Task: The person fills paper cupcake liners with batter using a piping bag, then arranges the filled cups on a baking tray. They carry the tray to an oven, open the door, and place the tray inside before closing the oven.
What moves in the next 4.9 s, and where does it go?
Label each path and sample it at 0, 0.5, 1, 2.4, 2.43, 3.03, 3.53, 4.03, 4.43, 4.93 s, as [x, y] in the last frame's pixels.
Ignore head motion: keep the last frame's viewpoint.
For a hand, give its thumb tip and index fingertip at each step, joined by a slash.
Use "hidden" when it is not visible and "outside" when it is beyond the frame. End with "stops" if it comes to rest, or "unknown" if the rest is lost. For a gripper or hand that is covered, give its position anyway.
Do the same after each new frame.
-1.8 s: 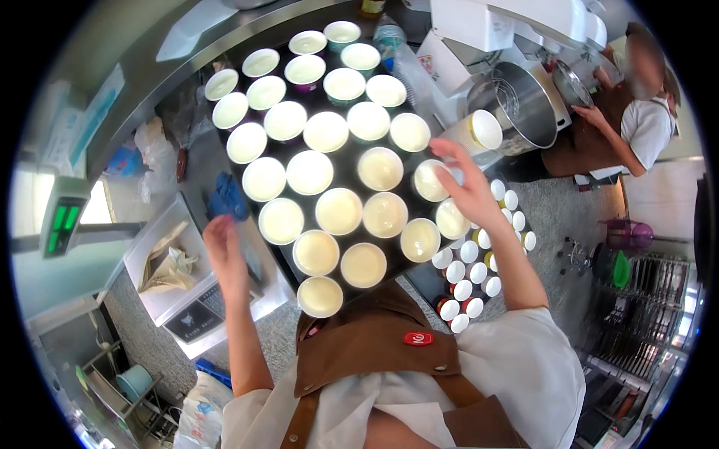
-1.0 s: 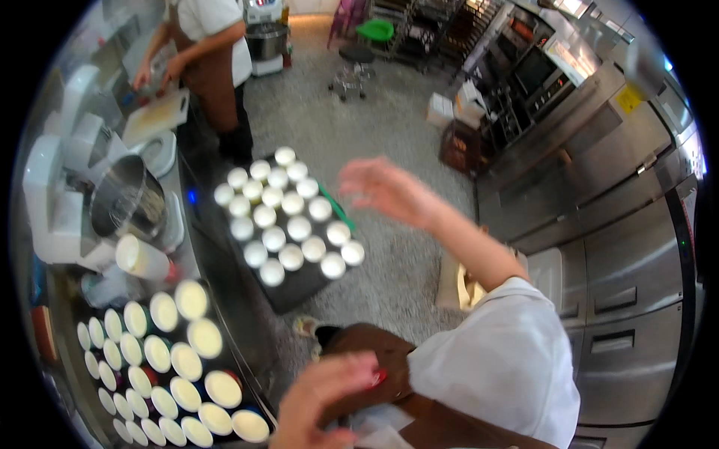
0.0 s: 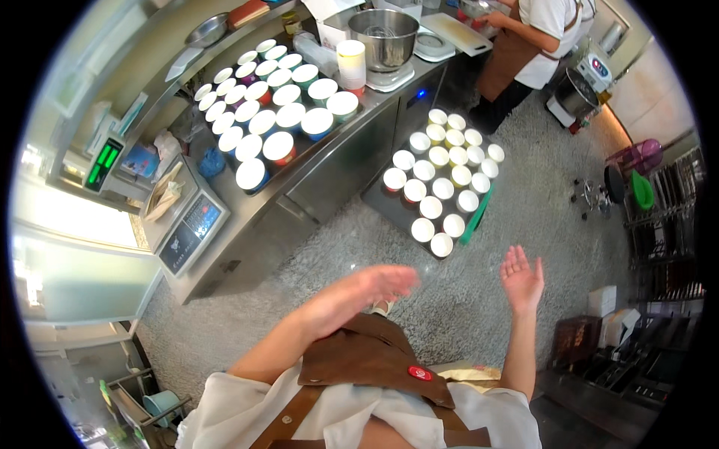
left hand: [373, 281]/[415, 277] [450, 448]/outside [560, 421]/[575, 420] [685, 300]/[689, 302] [687, 297]/[691, 300] unknown
right hand: [540, 258]/[519, 247] [579, 322]/[564, 311] [612, 361]/[606, 352] [671, 293]/[669, 288] [671, 292]/[669, 288] [666, 289]/[665, 285] [675, 304]/[674, 303] unknown

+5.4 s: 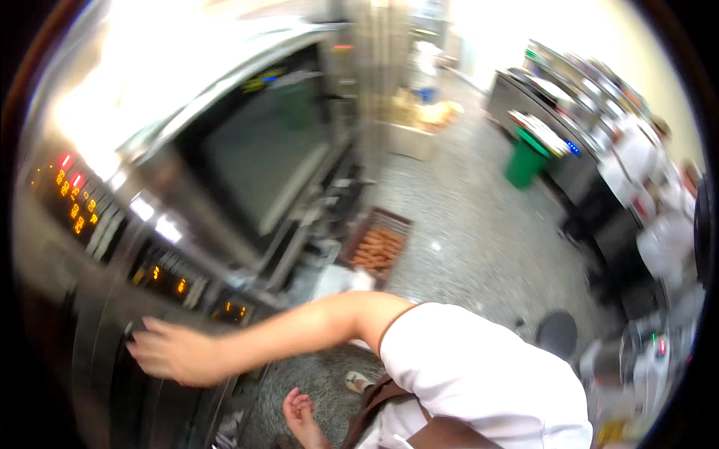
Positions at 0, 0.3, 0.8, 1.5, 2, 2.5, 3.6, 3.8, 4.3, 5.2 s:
left hand: [305, 404]/[296, 392] [404, 332]/[402, 324] [498, 234]/[499, 235] [485, 131]/[486, 133] [474, 95]/[475, 98] [480, 72]/[481, 74] [524, 84]/[524, 86] [525, 86]/[525, 88] [522, 85]/[524, 87] [514, 77]/[517, 80]
right hand: [178, 381]/[147, 364] [456, 273]/[456, 261] [515, 255]/[514, 253] [520, 259]/[522, 265] [500, 126]/[500, 130] [508, 115]/[508, 117] [523, 93]/[523, 97] [523, 92]/[524, 96] [522, 94]/[522, 96] [517, 88]/[517, 91]

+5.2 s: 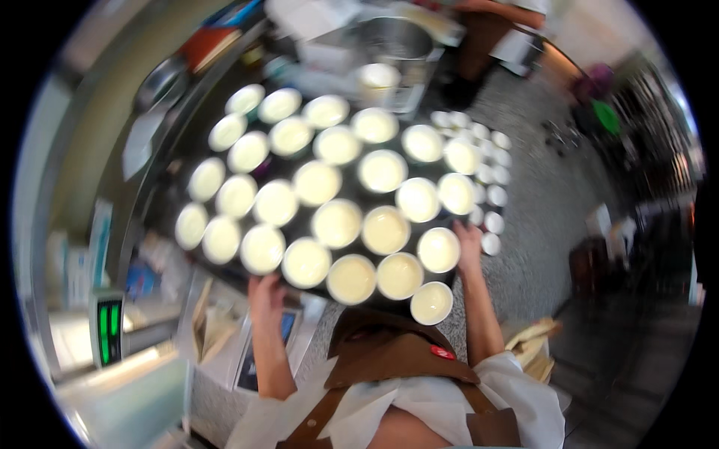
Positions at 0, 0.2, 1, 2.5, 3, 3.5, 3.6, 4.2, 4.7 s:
black baking tray of batter-filled cups: [331, 200] [408, 222] [637, 244] [673, 190] [679, 189] [680, 184] [678, 182] [683, 191] [686, 194]
left hand: [275, 275]/[265, 259] [311, 295]/[298, 276] [600, 237]/[597, 228] [663, 175]/[661, 175] [670, 174]/[669, 176] [675, 178]/[674, 180] [674, 178]/[673, 180] [678, 189]/[677, 192] [673, 188]/[673, 189]
right hand: [455, 221]/[452, 218] [492, 241]/[488, 235] [625, 295]/[624, 290] [667, 239]/[667, 238] [674, 227]/[673, 225] [677, 207]/[676, 204] [678, 203]/[677, 201] [681, 197]/[681, 198] [681, 198]/[680, 202]

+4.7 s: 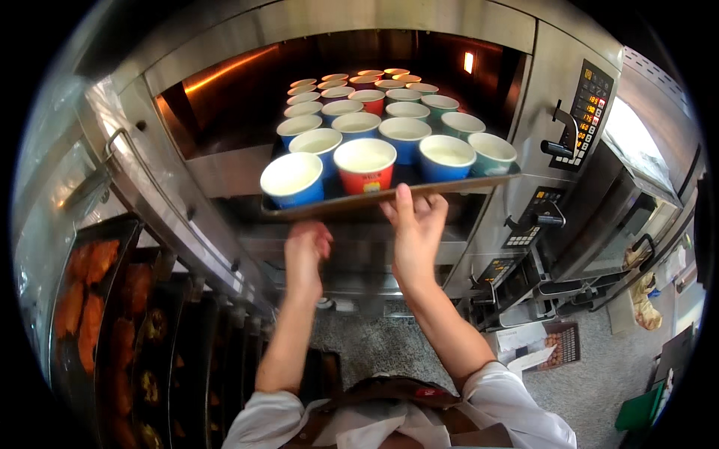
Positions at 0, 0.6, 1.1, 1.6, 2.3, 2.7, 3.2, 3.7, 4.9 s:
black baking tray of batter-filled cups: [376, 129] [375, 91] [382, 75] [365, 60] [366, 54] [441, 44] hidden hidden hidden
top oven door with glass window: hidden hidden hidden hidden hidden hidden [364, 45] [389, 43] [445, 41]
oven door lever with black grip: [556, 148] [556, 148] [556, 148] [556, 148] [556, 148] [546, 134] [590, 65] hidden hidden
left hand: [313, 227]/[319, 223] [359, 140]/[355, 133] [327, 104]/[326, 107] [319, 77]/[317, 79] [321, 65]/[316, 64] [450, 202]/[410, 203] [401, 374]/[394, 354] [409, 363]/[405, 345] [423, 368]/[425, 367]
right hand: [407, 188]/[420, 186] [395, 290]/[395, 305] [427, 358]/[424, 363] [426, 339]/[424, 343] [467, 328]/[463, 329] [572, 144]/[586, 125] [622, 85]/[626, 84] unknown

